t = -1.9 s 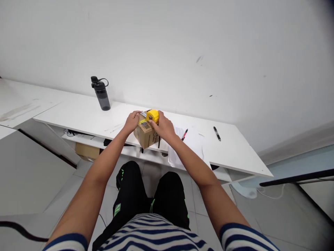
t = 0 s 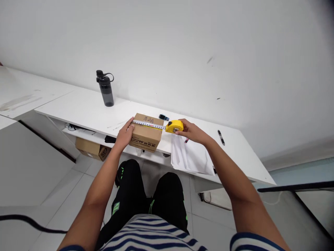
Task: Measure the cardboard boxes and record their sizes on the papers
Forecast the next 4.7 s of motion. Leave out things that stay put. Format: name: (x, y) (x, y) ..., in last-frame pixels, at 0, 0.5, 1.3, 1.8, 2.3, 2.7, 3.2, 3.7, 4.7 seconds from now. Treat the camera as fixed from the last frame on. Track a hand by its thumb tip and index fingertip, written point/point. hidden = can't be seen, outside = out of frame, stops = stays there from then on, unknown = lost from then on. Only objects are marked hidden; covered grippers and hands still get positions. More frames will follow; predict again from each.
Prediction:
small cardboard box with yellow tape: (147, 132) (145, 131) (149, 121) stops
yellow tape measure: (175, 127) (166, 121) (172, 143) (183, 142) stops
red and black pen: (186, 141) (186, 141) (186, 141) (188, 132) (201, 133) stops
left hand: (132, 125)/(133, 117) (132, 124)/(133, 117) (167, 147)/(167, 140) (187, 141)/(180, 143) (185, 141)/(177, 143) stops
right hand: (176, 132)/(174, 122) (166, 128)/(165, 119) (175, 151)/(175, 138) (193, 134)/(188, 130) (195, 127)/(191, 134) (192, 130)/(195, 136) stops

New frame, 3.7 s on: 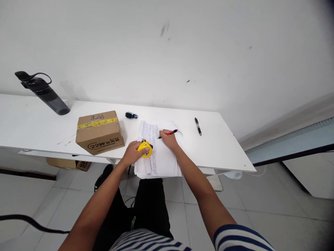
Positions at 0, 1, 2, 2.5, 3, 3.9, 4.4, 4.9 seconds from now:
small cardboard box with yellow tape: (100, 132) (100, 132) (100, 132) (102, 147) (104, 146) (105, 139) (106, 145) (108, 145)
yellow tape measure: (145, 149) (145, 148) (67, 129) (75, 131) (74, 132) (115, 125) (80, 123) (93, 120)
red and black pen: (169, 133) (170, 133) hidden hidden (134, 156) stops
left hand: (148, 148)/(142, 151) (148, 148)/(141, 152) (78, 139)/(66, 138) (77, 142)/(73, 131) (79, 140)/(75, 130) (80, 136)/(79, 128) (81, 140)/(70, 136) (89, 136)/(80, 129)
right hand: (161, 131)/(162, 137) (162, 132)/(163, 137) (65, 137)/(73, 126) (76, 140)/(80, 129) (76, 139)/(81, 130) (115, 134)/(120, 125) (74, 131)/(87, 123) (88, 124)/(99, 119)

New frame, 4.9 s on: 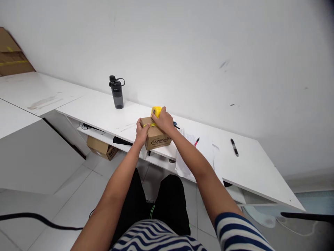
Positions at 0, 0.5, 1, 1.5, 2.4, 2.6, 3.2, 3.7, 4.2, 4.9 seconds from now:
small cardboard box with yellow tape: (157, 135) (156, 131) (155, 131) (153, 132) (147, 135) (150, 137) (150, 132) (150, 132) (150, 126) (150, 126)
yellow tape measure: (157, 112) (168, 130) (168, 131) (167, 126) (144, 117) (141, 117) (169, 122) (164, 119) (146, 122) (192, 148)
right hand: (153, 114)/(160, 112) (163, 133)/(172, 129) (163, 134)/(173, 130) (162, 128)/(171, 125) (143, 121)/(146, 115) (140, 121)/(144, 115) (167, 129)/(170, 123) (162, 124)/(165, 120) (144, 131)/(150, 123) (202, 141)/(197, 136)

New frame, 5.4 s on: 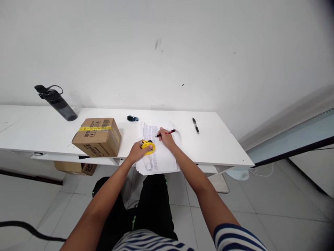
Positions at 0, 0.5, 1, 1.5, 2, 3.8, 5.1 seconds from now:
small cardboard box with yellow tape: (98, 137) (98, 137) (98, 137) (98, 137) (98, 137) (96, 150) (100, 151)
yellow tape measure: (148, 147) (148, 147) (148, 147) (148, 148) (148, 147) (78, 130) (92, 131)
red and black pen: (166, 133) (165, 133) (165, 134) (166, 133) (167, 133) (144, 147) (144, 147)
left hand: (152, 147)/(149, 147) (151, 148)/(148, 148) (152, 147)/(148, 147) (151, 148)/(149, 147) (151, 147)/(149, 147) (81, 142)/(78, 139) (85, 142)/(84, 135)
right hand: (160, 129)/(159, 136) (158, 132)/(160, 138) (159, 132)/(160, 138) (160, 132)/(161, 138) (160, 132)/(162, 138) (74, 136)/(80, 123) (88, 138)/(95, 127)

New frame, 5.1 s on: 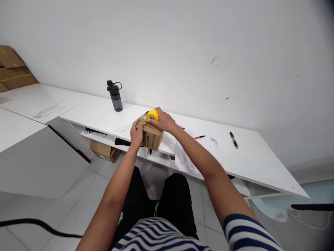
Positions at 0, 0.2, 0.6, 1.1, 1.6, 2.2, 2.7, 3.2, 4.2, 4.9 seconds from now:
yellow tape measure: (152, 116) (145, 115) (155, 111) (160, 124) (168, 134) (173, 108) (142, 124) (143, 123) (172, 123) (164, 137)
left hand: (142, 124)/(141, 119) (145, 125)/(138, 121) (146, 120)/(140, 115) (145, 121)/(145, 120) (145, 122)/(144, 120) (132, 124)/(132, 123) (134, 133)/(133, 131) (144, 132)/(140, 125) (144, 130)/(144, 123) (152, 133)/(157, 128)
right hand: (149, 120)/(153, 114) (143, 119)/(147, 112) (152, 112)/(156, 105) (157, 125)/(158, 118) (165, 135)/(166, 126) (170, 108)/(175, 97) (139, 127)/(142, 118) (143, 128)/(138, 117) (172, 127)/(167, 116) (162, 143)/(169, 127)

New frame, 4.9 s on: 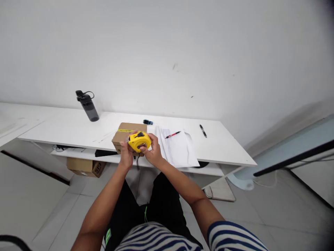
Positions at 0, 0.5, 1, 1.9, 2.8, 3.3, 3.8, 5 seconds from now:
small cardboard box with yellow tape: (127, 137) (127, 137) (127, 137) (127, 137) (127, 137) (127, 137) (127, 137) (136, 146)
yellow tape measure: (139, 142) (172, 148) (165, 146) (164, 147) (164, 147) (164, 146) (164, 147) (121, 128)
red and black pen: (173, 135) (173, 134) (180, 135) (181, 135) (182, 134) (183, 133) (179, 134) (166, 135)
left hand: (126, 140)/(133, 134) (176, 147)/(173, 145) (167, 144)/(164, 146) (167, 144)/(163, 147) (167, 144)/(163, 146) (166, 144)/(163, 147) (167, 143)/(163, 146) (121, 138)/(116, 132)
right hand: (138, 148)/(144, 132) (178, 134)/(176, 132) (174, 131)/(173, 138) (174, 133)/(175, 139) (175, 133)/(176, 138) (176, 133)/(177, 138) (179, 132)/(179, 131) (121, 131)/(124, 125)

